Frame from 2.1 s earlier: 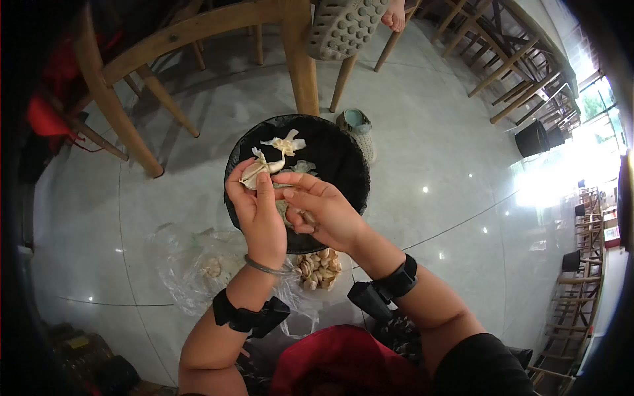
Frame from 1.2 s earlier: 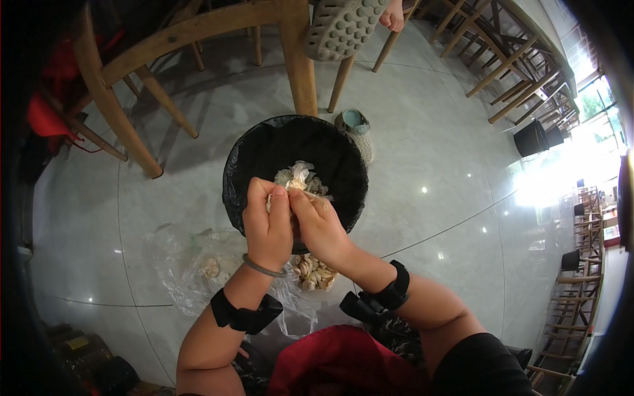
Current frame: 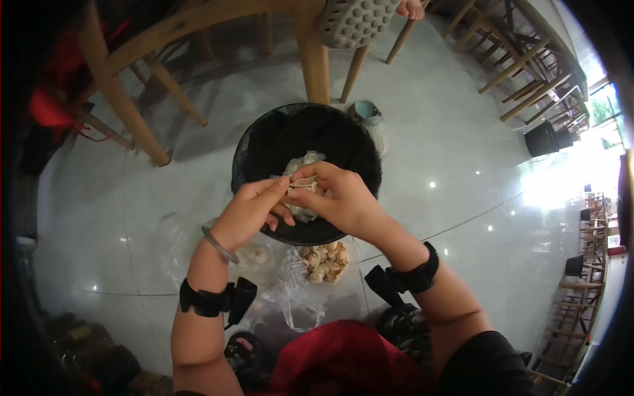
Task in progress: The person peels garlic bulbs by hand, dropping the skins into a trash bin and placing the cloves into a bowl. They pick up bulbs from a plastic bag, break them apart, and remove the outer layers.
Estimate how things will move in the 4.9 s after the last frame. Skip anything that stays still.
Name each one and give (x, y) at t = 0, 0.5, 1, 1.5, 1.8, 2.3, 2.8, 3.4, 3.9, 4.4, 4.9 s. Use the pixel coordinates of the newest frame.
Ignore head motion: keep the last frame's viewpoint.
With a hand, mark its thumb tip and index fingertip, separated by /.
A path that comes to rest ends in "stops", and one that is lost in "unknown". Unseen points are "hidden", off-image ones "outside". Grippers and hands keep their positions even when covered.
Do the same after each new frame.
whole white garlic bulb: (257, 254) (257, 254) (244, 246) (231, 235) (221, 228) (308, 170) (315, 154) (297, 158) (296, 168) (293, 167) (306, 173)
clear plastic bag: (243, 265) (236, 272) (236, 270) (243, 276) (229, 271) stops
left hand: (283, 173)/(299, 198) (221, 274)/(216, 274) (266, 259)/(256, 242) (222, 283)/(220, 274) (226, 246)/(234, 218) (329, 186)/(301, 142) (335, 150)/(326, 147) (310, 157)/(306, 145) (306, 162)/(296, 161) (294, 178)/(296, 143) (315, 174)/(314, 170)
right hand: (298, 194)/(301, 184) (312, 292)/(309, 281) (293, 303)/(291, 281) (295, 310)/(291, 289) (280, 244)/(264, 222) (325, 171)/(312, 157) (339, 147)/(339, 153) (319, 157)/(318, 158) (319, 180)/(318, 174) (319, 160)/(316, 152) (334, 157)/(331, 157)

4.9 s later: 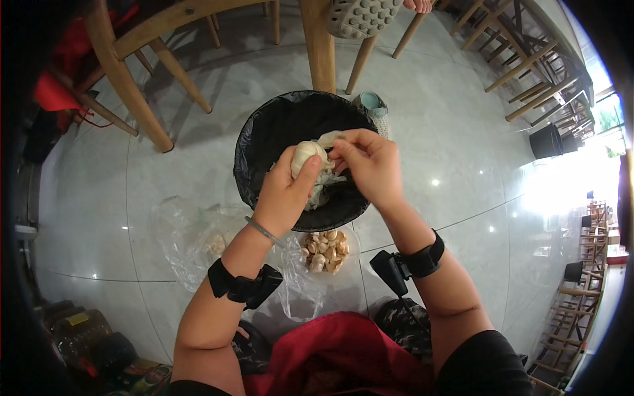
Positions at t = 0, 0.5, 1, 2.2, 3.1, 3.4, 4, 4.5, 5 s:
whole white garlic bulb: (308, 159) (293, 152) (306, 172) (294, 160) (312, 168) (299, 168) (297, 162) (299, 176) (312, 176)
left hand: (316, 159)/(315, 156) (286, 143)/(298, 140) (288, 147)/(315, 157) (289, 155)/(283, 146) (320, 182)/(317, 147) (304, 176)/(310, 145) (309, 173)/(295, 140) (316, 187)/(295, 154) (326, 193)/(309, 159)
right hand: (336, 143)/(333, 143) (334, 148)/(336, 146) (312, 168)/(322, 183) (314, 159)/(316, 148) (328, 163)/(332, 161) (336, 148)/(333, 149) (322, 156)/(322, 148) (318, 169)/(317, 163) (338, 147)/(337, 145)

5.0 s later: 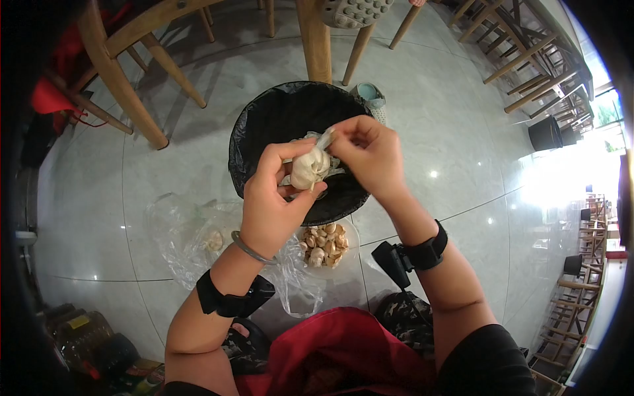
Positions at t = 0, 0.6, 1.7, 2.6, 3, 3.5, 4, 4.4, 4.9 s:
whole white garlic bulb: (309, 167) (291, 162) (291, 179) (285, 166) (291, 178) (262, 163) (301, 173) (295, 173) (295, 184)
left hand: (324, 185)/(305, 149) (313, 172)/(290, 138) (306, 187)/(295, 160) (315, 178)/(290, 141) (316, 188)/(293, 153) (305, 182)/(254, 132) (318, 196)/(288, 122) (313, 192)/(298, 148) (314, 200)/(301, 169)
right hand: (336, 137)/(334, 135) (316, 162)/(316, 153) (315, 175)/(315, 167) (316, 164)/(316, 160) (315, 180)/(315, 174) (353, 149)/(351, 143) (307, 169)/(309, 146) (313, 169)/(307, 143) (325, 173)/(316, 165)

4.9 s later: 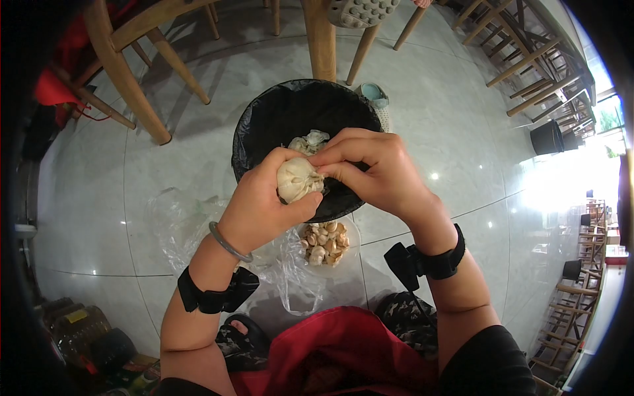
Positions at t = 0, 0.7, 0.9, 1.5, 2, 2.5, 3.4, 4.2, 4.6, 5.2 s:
whole white garlic bulb: (299, 180) (293, 179) (302, 181) (285, 154) (292, 167) (298, 173) (281, 155) (285, 166) (293, 171) (299, 171)
left hand: (318, 196)/(305, 166) (311, 195)/(303, 166) (309, 193)/(305, 162) (284, 159)/(284, 134) (316, 176)/(288, 151) (310, 183)/(294, 162) (287, 154)/(286, 132) (288, 151)/(280, 143) (304, 157)/(306, 150) (276, 143)/(296, 145)
right hand: (329, 170)/(321, 162) (319, 177)/(320, 162) (328, 158)/(333, 152) (349, 160)/(336, 143) (300, 172)/(303, 159) (315, 156)/(308, 160) (310, 155)/(305, 145) (320, 144)/(315, 141) (305, 150)/(301, 159) (322, 146)/(298, 153)

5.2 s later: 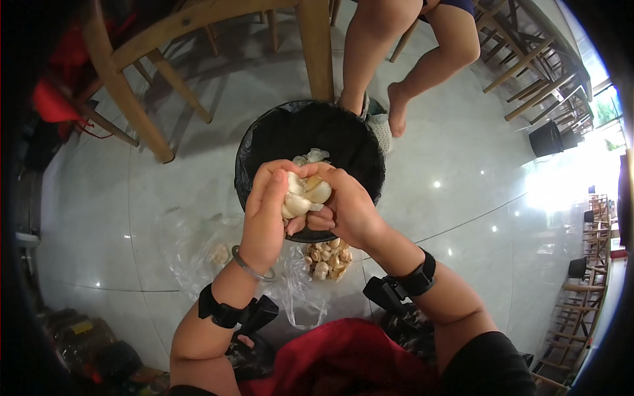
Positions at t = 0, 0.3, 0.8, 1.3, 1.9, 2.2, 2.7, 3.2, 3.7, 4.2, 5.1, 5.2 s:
whole white garlic bulb: (300, 195) (263, 180) (280, 182) (289, 195) (254, 183) (272, 204) (226, 276) (217, 307) (224, 361) hidden hidden hidden
handful of garlic cloves: hidden (305, 193) (306, 195) (307, 197) (311, 191) (305, 201) (276, 279) (276, 316) (283, 360) hidden hidden hidden
left hand: (277, 170)/(296, 170) (241, 159)/(263, 160) (280, 175)/(278, 167) (265, 167)/(282, 176) (271, 167)/(263, 173) (285, 193)/(273, 190) (172, 281)/(225, 251) (182, 313)/(206, 288) outside/(210, 350) outside outside outside
right hand: (322, 170)/(298, 177) (315, 184)/(292, 178) (302, 171)/(305, 176) (307, 184)/(296, 184) (294, 174)/(293, 182) (282, 197)/(286, 193) (249, 307)/(260, 245) (249, 340)/(248, 279) (257, 367)/(234, 336) outside outside outside

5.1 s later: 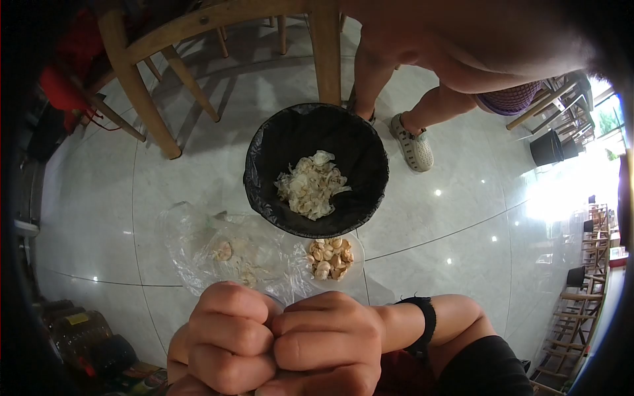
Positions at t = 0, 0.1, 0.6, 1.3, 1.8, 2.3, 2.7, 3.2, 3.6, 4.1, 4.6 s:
whole white garlic bulb: hidden hidden hidden (221, 247) (231, 183) (255, 170) (310, 179) (307, 181) (324, 189) (309, 183) (288, 190)
handful of garlic cloves: hidden hidden hidden (323, 261) (329, 290) (335, 255) stops
left hand: outside outside outside (175, 209)/(219, 212) (209, 154)/(240, 169) (230, 145)/(263, 156) (290, 166)/(315, 163) (318, 183)/(317, 156) (323, 195)/(324, 160) (312, 183)/(312, 177) (310, 171)/(308, 190)
right hand: (271, 386)/(265, 374) (277, 391)/(273, 379) outside (298, 292)/(289, 219) (335, 299)/(325, 295) (327, 207)/(316, 189) (316, 201)/(314, 164) (312, 199)/(319, 170) (327, 190)/(328, 171) (327, 174)/(334, 162) (328, 188)/(317, 165)

